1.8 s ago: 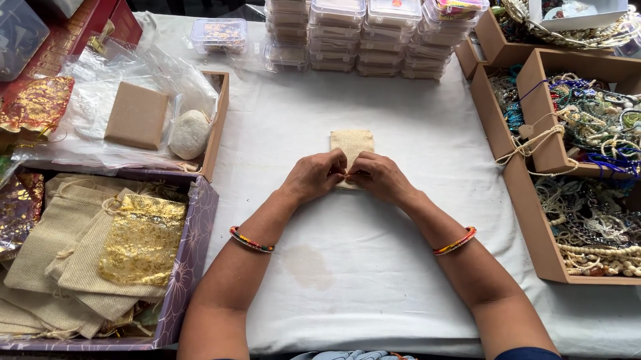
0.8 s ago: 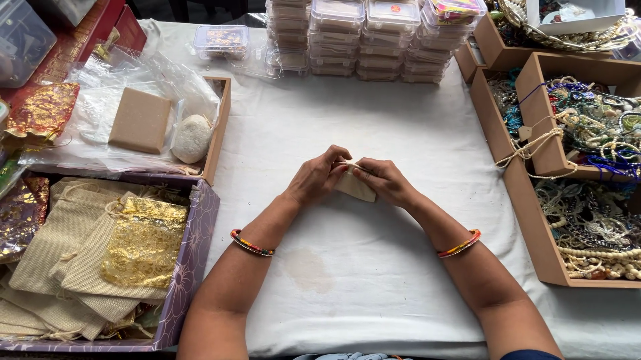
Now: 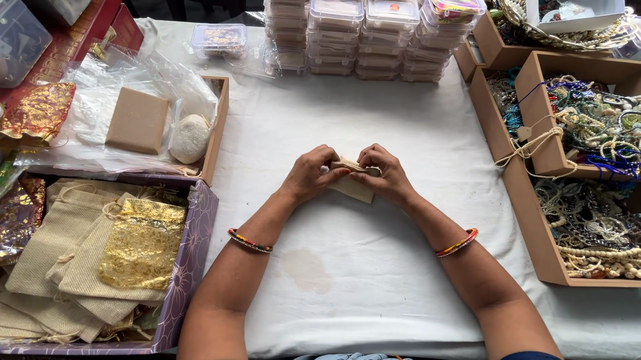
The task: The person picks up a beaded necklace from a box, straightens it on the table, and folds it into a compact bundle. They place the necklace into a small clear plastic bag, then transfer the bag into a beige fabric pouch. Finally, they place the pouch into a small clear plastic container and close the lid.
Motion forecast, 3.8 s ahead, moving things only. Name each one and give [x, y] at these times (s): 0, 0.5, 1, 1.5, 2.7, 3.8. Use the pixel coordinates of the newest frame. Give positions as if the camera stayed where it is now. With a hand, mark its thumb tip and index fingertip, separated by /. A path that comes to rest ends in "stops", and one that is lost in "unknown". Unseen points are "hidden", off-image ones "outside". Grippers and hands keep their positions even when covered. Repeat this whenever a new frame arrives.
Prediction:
beige fabric pouch: [352, 182] [351, 179] [351, 178] [359, 179] [352, 157] [343, 150]
left hand: [347, 174]/[337, 168] [348, 173]/[345, 169] [348, 168]/[336, 156] [353, 181]/[352, 164] [347, 169]/[350, 140] [342, 158]/[335, 133]
right hand: [351, 177]/[360, 172] [354, 172]/[362, 169] [362, 158]/[365, 151] [368, 158]/[371, 152] [344, 179]/[350, 163] [347, 173]/[347, 173]

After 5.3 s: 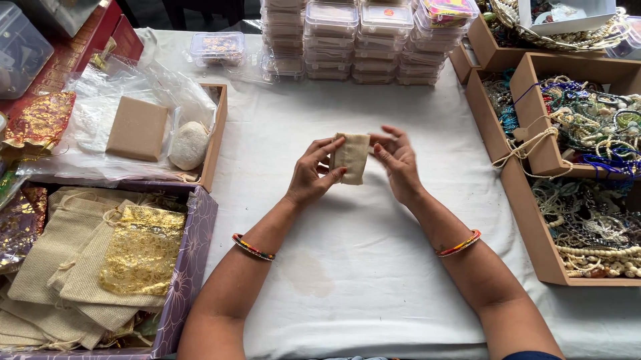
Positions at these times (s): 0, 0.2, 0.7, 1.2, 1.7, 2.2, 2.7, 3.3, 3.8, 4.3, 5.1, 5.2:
beige fabric pouch: [350, 158] [345, 151] [356, 164] [356, 164] [354, 166] [353, 167] [322, 133] [348, 161] [346, 167] [353, 171] [351, 166] [350, 166]
left hand: [348, 170]/[348, 142] [342, 163]/[337, 133] [351, 178]/[351, 143] [349, 178]/[351, 145] [349, 181]/[351, 147] [347, 180]/[351, 151] [320, 150]/[309, 122] [338, 162]/[336, 138] [336, 165]/[334, 157] [349, 177]/[344, 163] [348, 172]/[351, 148] [349, 173]/[350, 147]
right hand: [377, 146]/[382, 127] [354, 168]/[358, 141] [366, 152]/[357, 152] [366, 154]/[356, 149] [370, 150]/[358, 150] [368, 150]/[353, 158] [365, 156]/[363, 140] [347, 179]/[342, 159] [347, 173]/[346, 161] [370, 155]/[364, 145] [359, 160]/[358, 138] [360, 157]/[357, 136]

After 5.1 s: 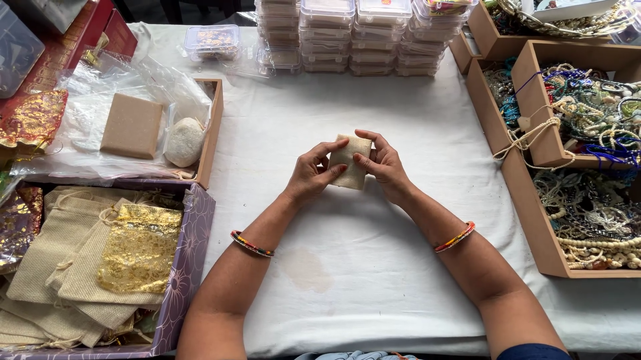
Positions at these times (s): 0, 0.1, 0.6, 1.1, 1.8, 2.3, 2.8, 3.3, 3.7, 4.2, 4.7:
left hand: [346, 168]/[350, 143] [347, 169]/[349, 142] [349, 172]/[351, 146] [341, 165]/[340, 139] [343, 169]/[342, 155] [347, 169]/[347, 149] [343, 163]/[347, 141] [347, 167]/[350, 142] [344, 162]/[343, 136] [346, 167]/[342, 132] [351, 176]/[351, 141]
right hand: [357, 156]/[356, 133] [358, 153]/[355, 132] [377, 147]/[380, 118] [367, 151]/[393, 113] [350, 167]/[343, 155] [369, 146]/[364, 135] [357, 158]/[359, 131] [350, 168]/[364, 121] [347, 172]/[365, 122] [359, 157]/[354, 142] [372, 144]/[357, 153]

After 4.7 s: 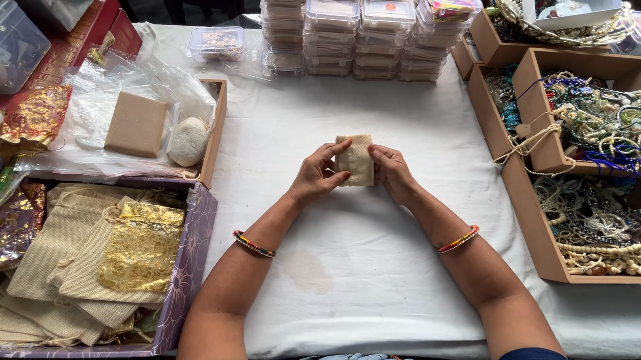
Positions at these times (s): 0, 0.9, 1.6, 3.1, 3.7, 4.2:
beige fabric pouch: [355, 160] [355, 157] [353, 158] [355, 164] [344, 143] [350, 166]
left hand: [352, 177]/[353, 142] [351, 173]/[351, 139] [345, 168]/[350, 139] [346, 171]/[354, 147] [336, 161]/[336, 135] [338, 153]/[337, 156]
right hand: [373, 146]/[358, 155] [356, 172]/[351, 168] [356, 164]/[350, 168] [371, 150]/[356, 159] [346, 166]/[345, 156] [365, 152]/[357, 153]

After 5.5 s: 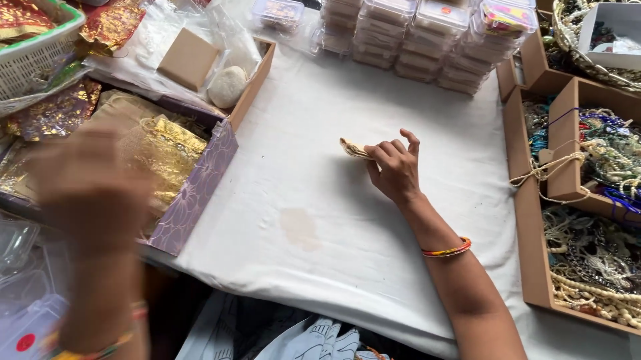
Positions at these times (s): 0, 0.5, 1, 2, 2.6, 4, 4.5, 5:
beige fabric pouch: [357, 150] [353, 154] [355, 154] [388, 125] [377, 125] [373, 152] [373, 154] [370, 157]
small clear plastic container with red sticker: hidden hidden hidden [362, 123] [360, 137] [379, 145] [375, 149] [374, 150]
right hand: [367, 154]/[366, 151] [363, 159]/[360, 154] [361, 159]/[360, 156] [392, 133]/[400, 119] [372, 151]/[378, 130] [385, 147]/[375, 137] [392, 142]/[392, 141] [381, 152]/[386, 152]

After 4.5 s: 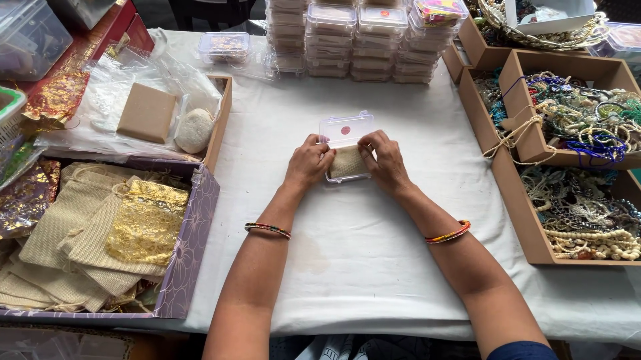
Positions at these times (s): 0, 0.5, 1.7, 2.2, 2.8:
left hand: [336, 148]/[332, 153] [336, 157]/[330, 151] [338, 180]/[342, 151] [339, 171]/[344, 147] [346, 162]/[346, 134]
right hand: [362, 147]/[361, 146] [353, 159]/[359, 158] [353, 179]/[357, 153] [346, 174]/[345, 157] [355, 164]/[354, 145]

